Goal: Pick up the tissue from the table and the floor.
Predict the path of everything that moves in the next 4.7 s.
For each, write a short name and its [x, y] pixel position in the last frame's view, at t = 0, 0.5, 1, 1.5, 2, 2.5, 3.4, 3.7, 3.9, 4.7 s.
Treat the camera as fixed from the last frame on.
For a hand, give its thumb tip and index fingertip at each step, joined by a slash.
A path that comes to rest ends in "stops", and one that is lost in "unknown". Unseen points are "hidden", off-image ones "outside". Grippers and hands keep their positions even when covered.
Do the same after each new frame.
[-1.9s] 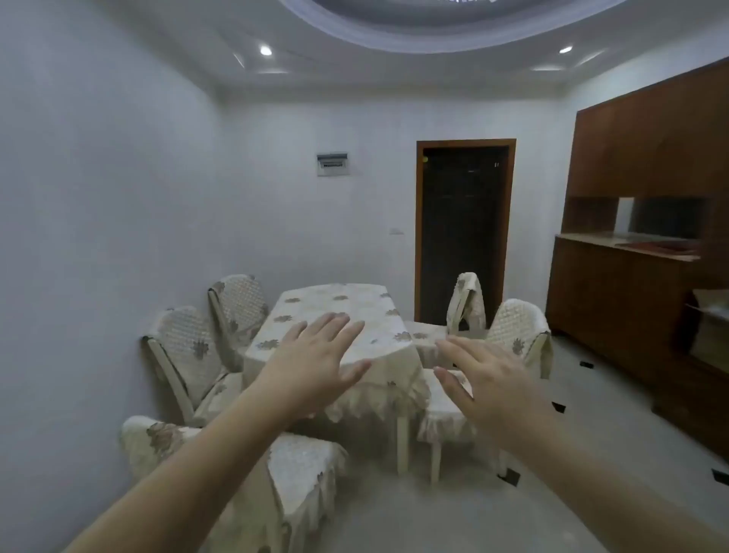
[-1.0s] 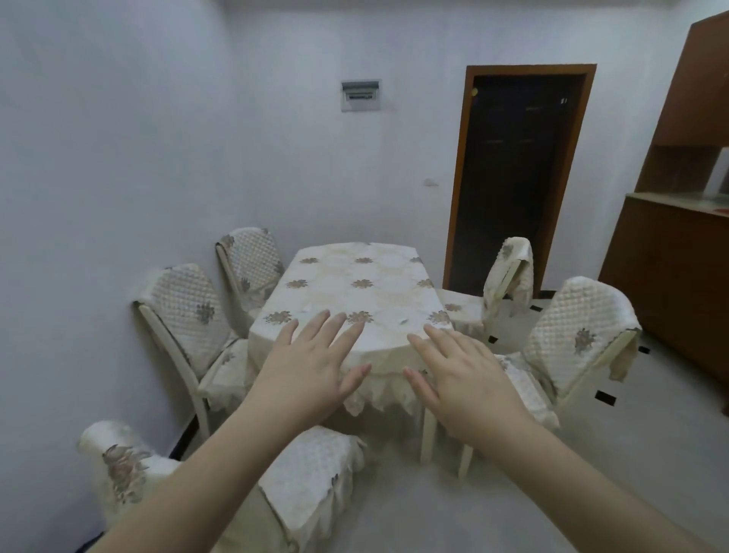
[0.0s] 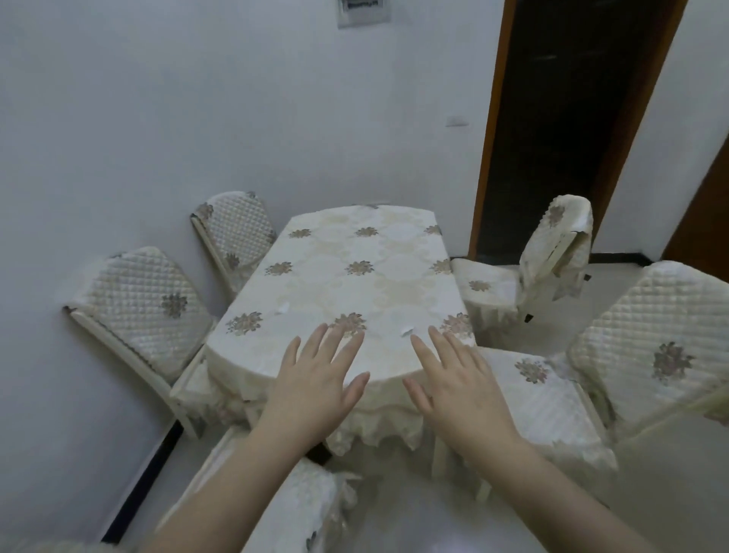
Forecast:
white tissue scrap: [407, 331] [407, 331] [407, 331] hidden hidden hidden hidden hidden hidden [510, 350]
white tissue scrap: [282, 308] [282, 308] [282, 308] [282, 308] [282, 308] [282, 308] [295, 309] [301, 309] [304, 310] [447, 340]
left hand: [363, 376]/[353, 346] [325, 342]/[323, 323] [361, 331]/[358, 319] [367, 323]/[363, 314] [348, 324]/[344, 318] [300, 316]/[297, 308] [277, 319]/[284, 314] [295, 312]/[299, 309] [308, 308]/[310, 299] [455, 339]/[463, 331]
right hand: [408, 376]/[420, 347] [367, 342]/[375, 321] [390, 338]/[395, 325] [404, 338]/[397, 324] [414, 344]/[407, 335] [348, 304]/[349, 304] [330, 303]/[329, 311] [329, 298]/[329, 307] [347, 292]/[343, 300] [507, 334]/[504, 326]

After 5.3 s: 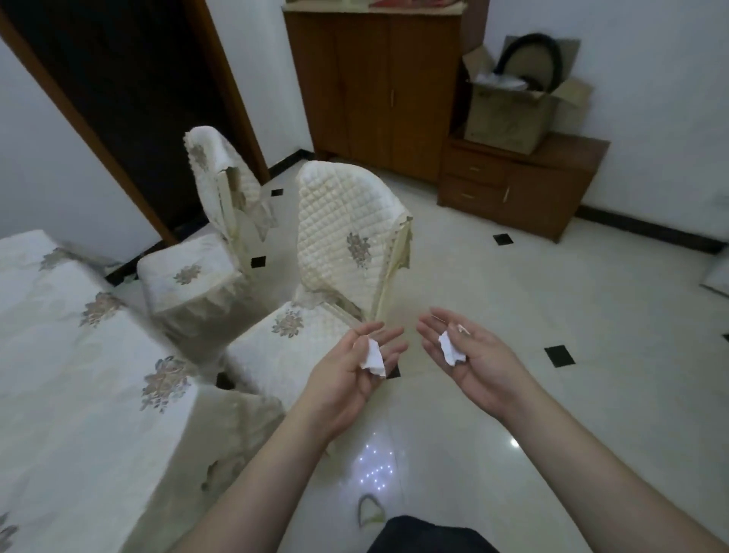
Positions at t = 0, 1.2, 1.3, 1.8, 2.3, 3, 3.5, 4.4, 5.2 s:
white tissue scrap: [451, 348] [524, 177] [532, 163] [497, 127] [448, 94] [408, 73] [353, 75] [285, 66] [216, 68]
white tissue scrap: [372, 358] [463, 171] [471, 161] [453, 129] [413, 99] [382, 80] [331, 84] [269, 75] [202, 80]
left hand: [369, 336]/[384, 327] [469, 171]/[476, 164] [476, 161]/[482, 154] [453, 128]/[457, 123] [413, 99]/[416, 93] [382, 82]/[381, 77] [329, 85]/[328, 80] [262, 72]/[265, 72] [205, 76]/[195, 78]
right hand: [447, 325]/[430, 313] [519, 164]/[514, 159] [527, 150]/[521, 146] [494, 117]/[488, 112] [446, 97]/[438, 85] [405, 77]/[400, 70] [346, 73]/[344, 75] [279, 63]/[274, 63] [209, 65]/[204, 67]

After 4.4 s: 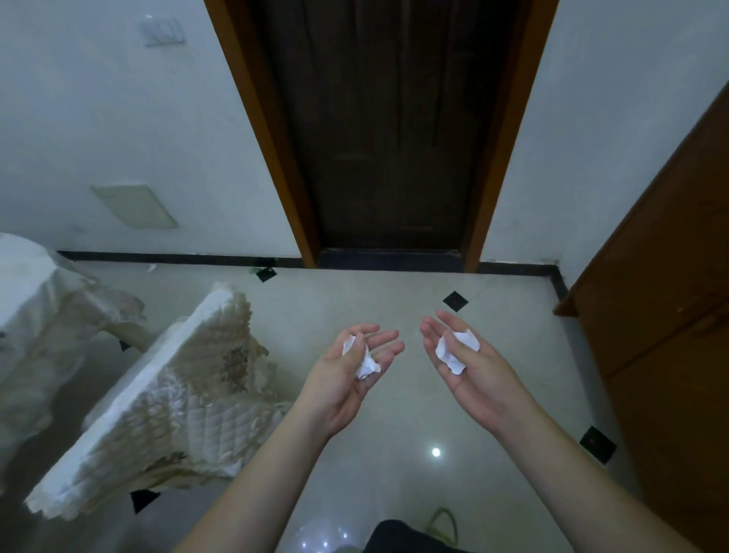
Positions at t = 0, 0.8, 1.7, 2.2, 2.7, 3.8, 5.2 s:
white tissue scrap: [457, 350] [357, 201] [322, 135] [243, 140] [201, 138] [152, 148] hidden
white tissue scrap: [362, 358] [287, 227] [269, 152] [190, 163] [149, 152] [106, 165] [207, 271]
left hand: [361, 332]/[377, 329] [304, 217]/[293, 205] [266, 142]/[272, 139] [182, 156]/[189, 152] [142, 145]/[149, 141] [100, 162]/[108, 157] [203, 270]/[207, 266]
right hand: [444, 331]/[436, 315] [346, 189]/[341, 185] [312, 126]/[307, 128] [232, 125]/[233, 137] [193, 125]/[189, 137] [147, 141]/[141, 148] [255, 274]/[251, 271]

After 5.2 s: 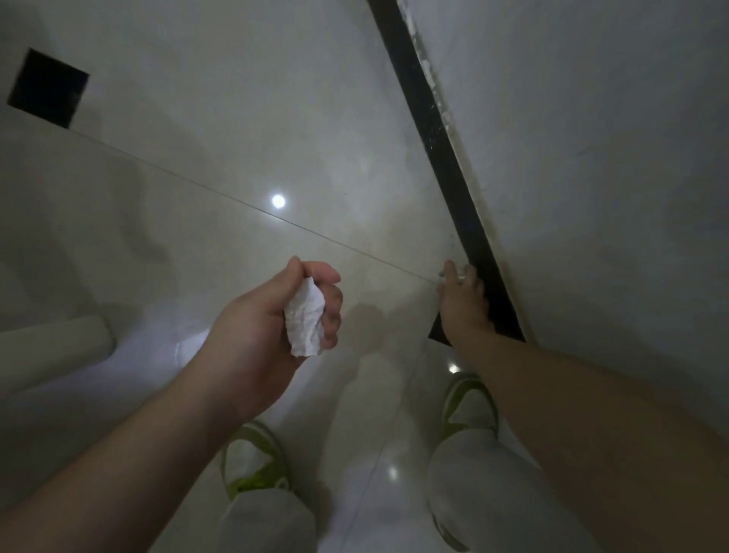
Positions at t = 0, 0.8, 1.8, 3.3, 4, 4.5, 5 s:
green wrapper: [453, 277] [628, 525] hidden hidden hidden hidden hidden
right hand: [445, 290]/[451, 262] [644, 366]/[558, 434] unknown

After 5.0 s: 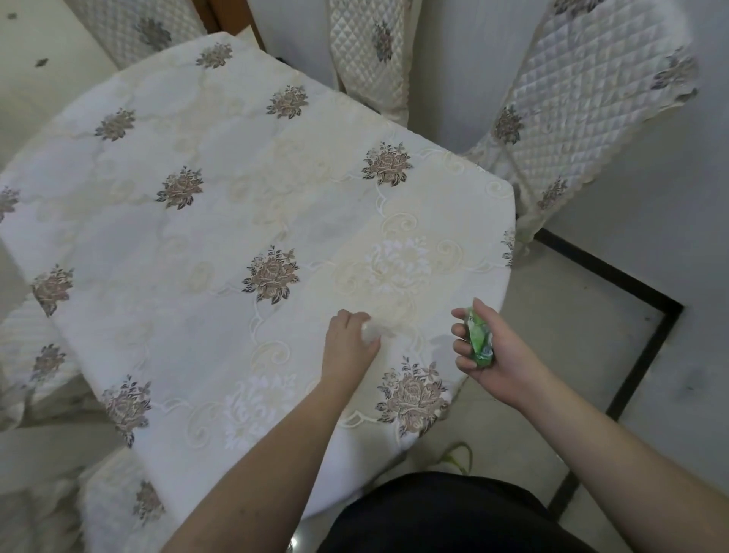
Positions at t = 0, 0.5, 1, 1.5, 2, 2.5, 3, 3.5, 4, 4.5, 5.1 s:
green wrapper: [480, 339] [482, 348] [491, 413] [578, 516] outside outside outside [658, 458] [565, 446] [558, 443] [575, 431]
clear plastic wrap: [370, 332] [344, 324] [328, 345] [403, 380] [570, 444] [628, 413] [672, 382] [623, 399] [547, 405] [530, 398] [548, 399]
small white tissue scrap: [563, 454] [563, 454] [563, 454] [563, 454] [563, 454] [563, 454] [563, 454] [563, 454] hidden hidden [559, 433]
left hand: [375, 340]/[365, 320] [357, 310]/[349, 293] [358, 331]/[334, 320] [418, 320]/[404, 357] [609, 438]/[607, 395] [648, 373]/[653, 402] [691, 366]/[687, 387] [635, 387]/[635, 398] [557, 400]/[548, 397] [541, 394]/[535, 393] [556, 391]/[554, 394]
right hand: [467, 301]/[453, 314] [474, 310]/[457, 321] [489, 370]/[469, 375] [587, 469]/[560, 462] outside outside outside [646, 439]/[652, 454] [558, 436]/[570, 447] [557, 442]/[568, 449] [567, 430]/[574, 424]

